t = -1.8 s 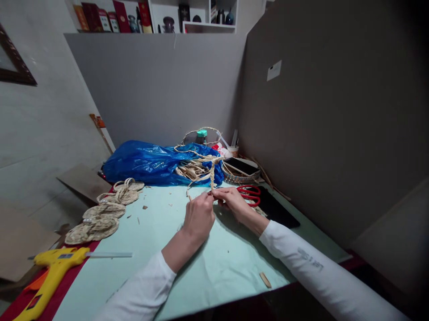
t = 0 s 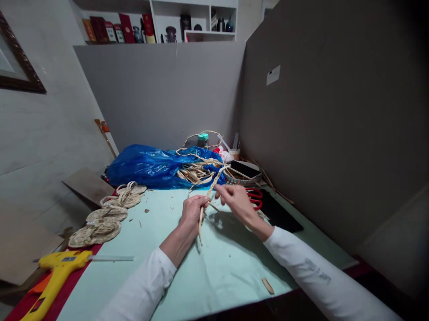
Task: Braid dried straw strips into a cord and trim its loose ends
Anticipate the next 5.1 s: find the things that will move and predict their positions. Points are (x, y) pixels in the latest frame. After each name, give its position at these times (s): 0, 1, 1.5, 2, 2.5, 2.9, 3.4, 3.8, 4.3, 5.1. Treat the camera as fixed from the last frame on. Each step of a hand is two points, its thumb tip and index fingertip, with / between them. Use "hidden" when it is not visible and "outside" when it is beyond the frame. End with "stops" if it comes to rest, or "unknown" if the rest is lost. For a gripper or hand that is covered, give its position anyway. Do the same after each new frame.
braided straw cord: (212, 186) (217, 185) (220, 185) (217, 182) (217, 184) (210, 184) (217, 185) (223, 190) (203, 187) (212, 183)
left hand: (210, 199)/(209, 204) (212, 200)/(215, 195) (213, 209)/(220, 210) (213, 196)/(213, 197) (212, 200)/(215, 197) (207, 199)/(211, 203) (214, 199)/(213, 203) (222, 202)/(221, 210) (203, 197)/(204, 204) (209, 199)/(210, 203)
right hand: (214, 191)/(218, 203) (209, 197)/(216, 206) (214, 196)/(213, 203) (212, 195)/(215, 202) (213, 202)/(211, 200) (215, 206)/(213, 206) (212, 198)/(214, 208) (221, 168)/(221, 177) (198, 169)/(199, 177) (212, 197)/(217, 207)

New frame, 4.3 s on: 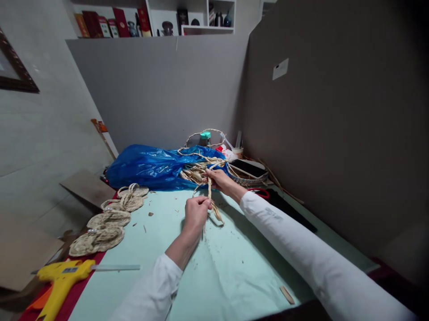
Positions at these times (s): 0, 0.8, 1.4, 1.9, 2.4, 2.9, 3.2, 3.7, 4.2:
braided straw cord: (210, 188) (220, 183) (227, 179) (216, 185) (208, 186) (215, 185) (230, 187) (221, 184) (220, 184)
left hand: (211, 199)/(213, 206) (217, 201)/(219, 205) (224, 202)/(226, 206) (218, 201)/(221, 205) (212, 201)/(215, 206) (219, 200)/(218, 204) (230, 205)/(231, 212) (216, 200)/(220, 203) (212, 201)/(217, 200)
right hand: (204, 169)/(205, 178) (220, 198)/(226, 209) (225, 190)/(225, 197) (220, 203)/(219, 205) (218, 223)/(214, 222) (218, 194)/(223, 202) (224, 187)/(232, 198) (216, 200)/(217, 205) (218, 198)/(220, 205)

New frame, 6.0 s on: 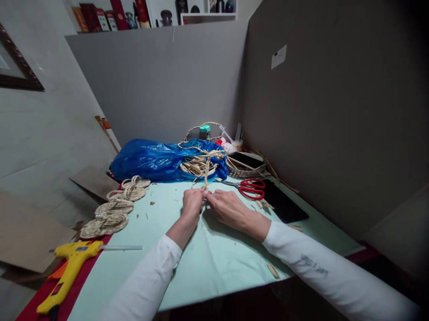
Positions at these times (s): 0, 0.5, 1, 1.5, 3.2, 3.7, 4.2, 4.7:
braided straw cord: (206, 177) (222, 176) (223, 175) (219, 174) (212, 175) (210, 175) (227, 176) (216, 172)
left hand: (210, 193)/(210, 196) (222, 193)/(222, 199) (221, 193)/(222, 199) (212, 189)/(212, 190) (212, 193)/(212, 199) (215, 190)/(212, 196) (232, 195)/(231, 199) (219, 192)/(213, 185)
right hand: (214, 205)/(209, 205) (216, 179)/(222, 187) (218, 178)/(220, 187) (214, 188)/(219, 195) (216, 199)/(213, 198) (212, 197)/(211, 202) (220, 175)/(227, 187) (215, 188)/(218, 197)

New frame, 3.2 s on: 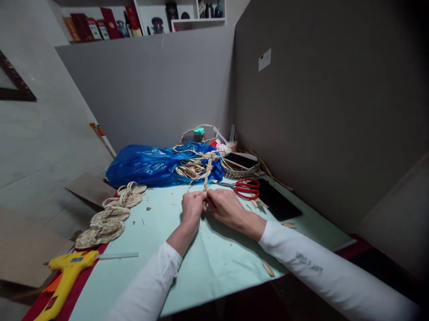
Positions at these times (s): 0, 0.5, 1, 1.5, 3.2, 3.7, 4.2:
braided straw cord: (206, 177) (204, 178) (221, 178) (210, 175) (205, 178) (199, 179) (198, 180)
left hand: (207, 195)/(207, 202) (209, 192)/(208, 199) (226, 197)/(226, 200) (213, 194)/(208, 187) (216, 194)/(213, 197) (205, 195)/(206, 201) (204, 200)/(203, 202)
right hand: (211, 201)/(209, 201) (207, 200)/(207, 204) (214, 178)/(222, 188) (209, 191)/(213, 199) (210, 193)/(208, 196) (211, 193)/(212, 197) (208, 206)/(207, 210)

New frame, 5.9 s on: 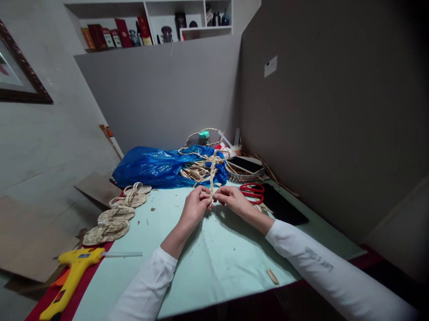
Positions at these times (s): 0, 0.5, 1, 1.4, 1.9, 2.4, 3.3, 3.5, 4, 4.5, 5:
braided straw cord: (212, 178) (213, 178) (217, 178) (209, 179) (207, 179) (202, 179) (229, 176) (236, 173) (231, 176) (234, 175) (227, 176)
left hand: (212, 200)/(211, 195) (213, 198)/(219, 201) (219, 199)/(224, 201) (218, 197)/(216, 202) (211, 198)/(209, 202) (212, 193)/(209, 196) (233, 210)/(237, 220) (234, 211)/(241, 220) (234, 219)/(236, 226) (233, 215)/(231, 228) (217, 214)/(210, 228)
right hand: (214, 196)/(216, 202) (214, 193)/(215, 199) (216, 190)/(219, 197) (213, 197)/(213, 203) (218, 198)/(216, 201) (213, 203)/(210, 206) (225, 173)/(230, 189) (234, 170)/(240, 187) (231, 172)/(235, 190) (233, 170)/(237, 189) (228, 172)/(225, 188)

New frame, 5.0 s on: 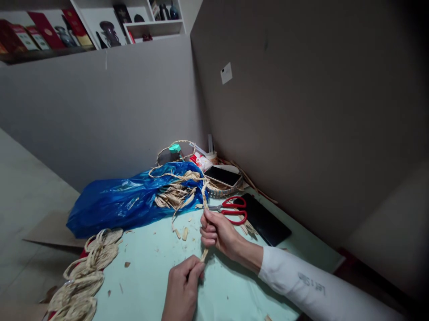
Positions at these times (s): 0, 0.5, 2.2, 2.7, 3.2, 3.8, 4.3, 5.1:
braided straw cord: (205, 208) (202, 223) hidden (159, 210) (182, 211) (189, 213) stops
small pile of straw scraps: (249, 230) (249, 230) (249, 230) (249, 230) (244, 232) (245, 237) (256, 238) hidden
left hand: (202, 260)/(197, 281) (193, 253)/(191, 273) unknown
right hand: (204, 207)/(205, 224) (201, 210)/(197, 211) (171, 264)/(165, 249) (272, 315)/(256, 312) (261, 262)/(250, 245) (245, 251)/(243, 241) (277, 283)/(262, 270) unknown

